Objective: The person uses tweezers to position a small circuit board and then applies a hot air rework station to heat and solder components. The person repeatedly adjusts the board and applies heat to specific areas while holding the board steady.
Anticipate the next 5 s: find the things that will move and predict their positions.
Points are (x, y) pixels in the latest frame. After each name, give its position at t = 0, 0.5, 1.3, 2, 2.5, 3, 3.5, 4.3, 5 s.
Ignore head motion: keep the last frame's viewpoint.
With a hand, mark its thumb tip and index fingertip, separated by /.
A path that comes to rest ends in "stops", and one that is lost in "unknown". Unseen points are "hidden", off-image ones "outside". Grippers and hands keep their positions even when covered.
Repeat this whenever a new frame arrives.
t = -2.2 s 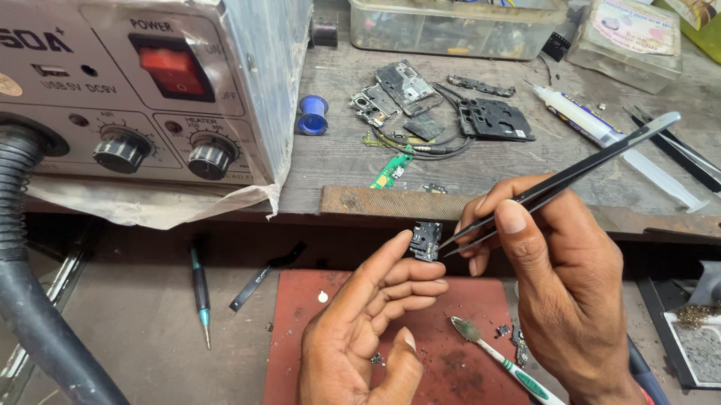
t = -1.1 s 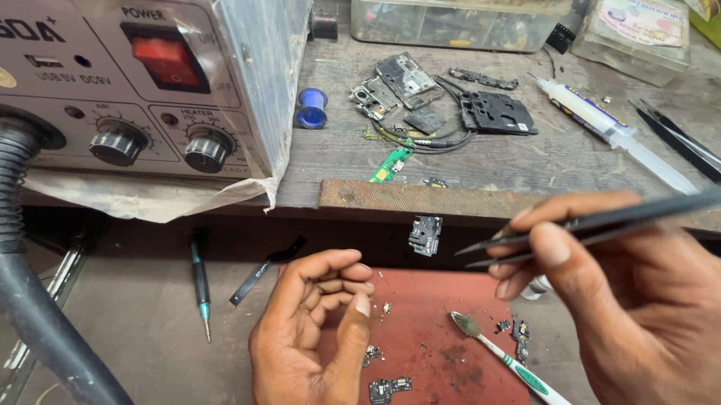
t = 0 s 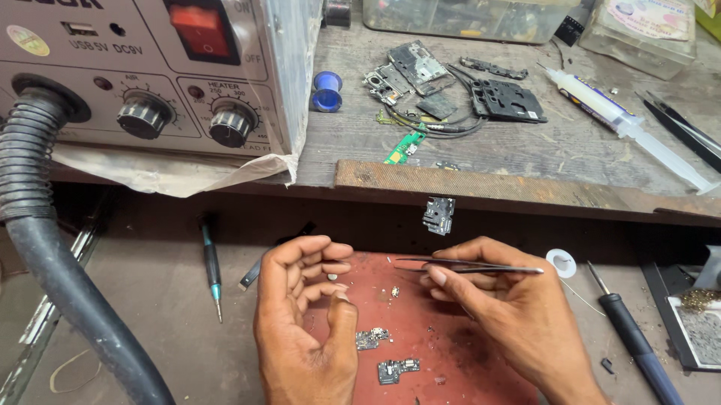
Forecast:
black metal tweezers: (471, 266) (457, 261) (478, 269) (532, 304) (562, 308) (584, 277) (575, 245) (563, 245) (573, 244)
left hand: (339, 301)/(323, 244) (340, 303)/(325, 249) (366, 285)/(358, 250) (396, 289)/(396, 267) (418, 284)/(421, 266) (431, 263)/(428, 242) (441, 242)/(438, 220) (444, 240)/(449, 220) (449, 243)/(432, 203)
right hand: (441, 274)/(437, 269) (432, 264)/(425, 259) (450, 273)/(440, 264) (483, 309)/(479, 281) (509, 308)/(507, 280) (542, 278)/(528, 255) (562, 236)/(534, 240) (545, 232)/(523, 240) (553, 234)/(531, 233)

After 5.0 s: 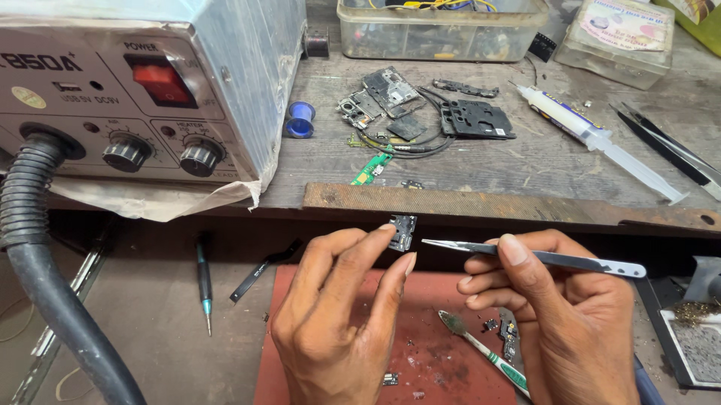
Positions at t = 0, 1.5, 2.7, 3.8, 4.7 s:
black metal tweezers: (534, 256) (522, 229) (520, 233) (530, 245) (538, 246)
right hand: (514, 248)/(496, 247) (498, 236)/(483, 224) (495, 243)/(480, 229) (492, 247)/(484, 234) (490, 253)/(485, 234)

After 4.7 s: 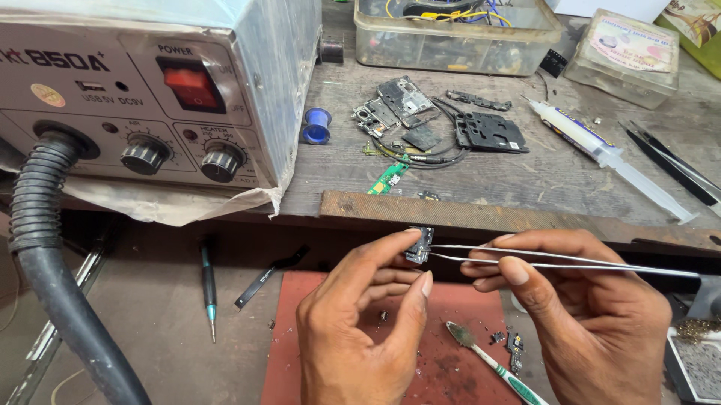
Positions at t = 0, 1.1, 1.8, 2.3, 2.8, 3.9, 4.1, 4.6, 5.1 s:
left hand: (426, 280)/(416, 230) (416, 275)/(424, 238) (409, 283)/(410, 237) (411, 288)/(414, 238) (399, 288)/(418, 239) (390, 298)/(421, 245) (388, 302)/(419, 247) stops

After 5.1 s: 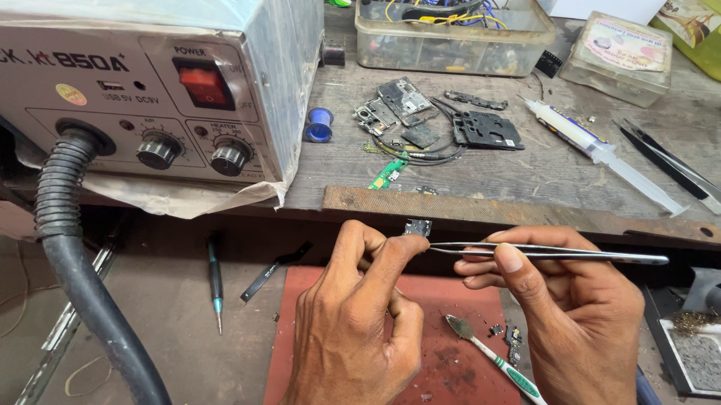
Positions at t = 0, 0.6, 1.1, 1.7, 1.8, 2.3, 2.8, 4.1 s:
black metal tweezers: (548, 252) (548, 252) (561, 253) (497, 275) (497, 274) (499, 271) (498, 269) (486, 279)
left hand: (388, 301)/(419, 245) (389, 299)/(417, 238) (382, 312)/(416, 243) (386, 319)/(416, 247) (388, 319)/(418, 245) (386, 319)/(420, 243) (381, 314)/(410, 248) (381, 289)/(417, 249)
right hand: (506, 252)/(496, 240) (507, 251)/(497, 237) (523, 249)/(503, 245) (458, 274)/(436, 249) (458, 275)/(436, 250) (458, 275)/(437, 249) (457, 271)/(435, 245) (450, 273)/(434, 245)

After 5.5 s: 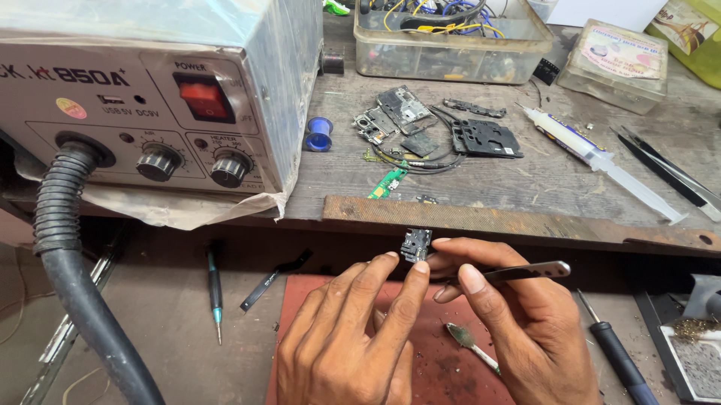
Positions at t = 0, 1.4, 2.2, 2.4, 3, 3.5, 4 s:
black metal tweezers: (505, 273) (472, 270) stops
left hand: (390, 323)/(418, 263) (402, 271)/(399, 239) (401, 273)/(400, 242) (399, 273)/(398, 242) (404, 279)/(409, 251) stops
right hand: (465, 276)/(441, 248) (451, 248)/(426, 273) (443, 248)/(429, 271) (444, 248)/(430, 273) (442, 248)/(430, 269) (444, 248)/(435, 275) (446, 247)/(437, 274)

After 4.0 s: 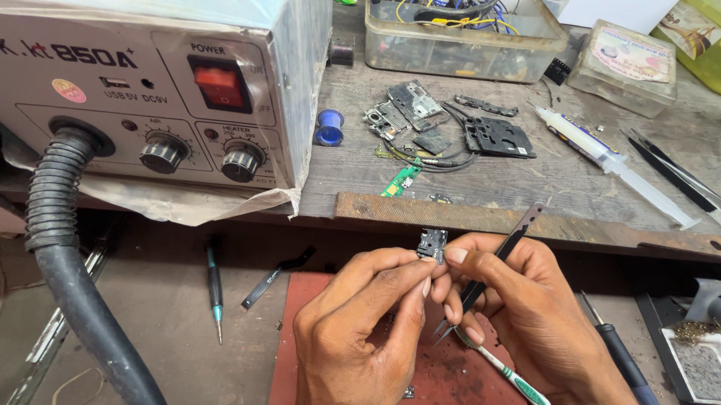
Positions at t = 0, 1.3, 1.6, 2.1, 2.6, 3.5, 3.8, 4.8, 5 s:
right hand: (460, 250)/(450, 278) (459, 256)/(445, 281) (457, 259)/(445, 279) (461, 261)/(451, 284) (457, 251)/(442, 278) (453, 246)/(438, 275) (451, 245)/(435, 273) (452, 248)/(438, 285) (450, 249)/(439, 287)

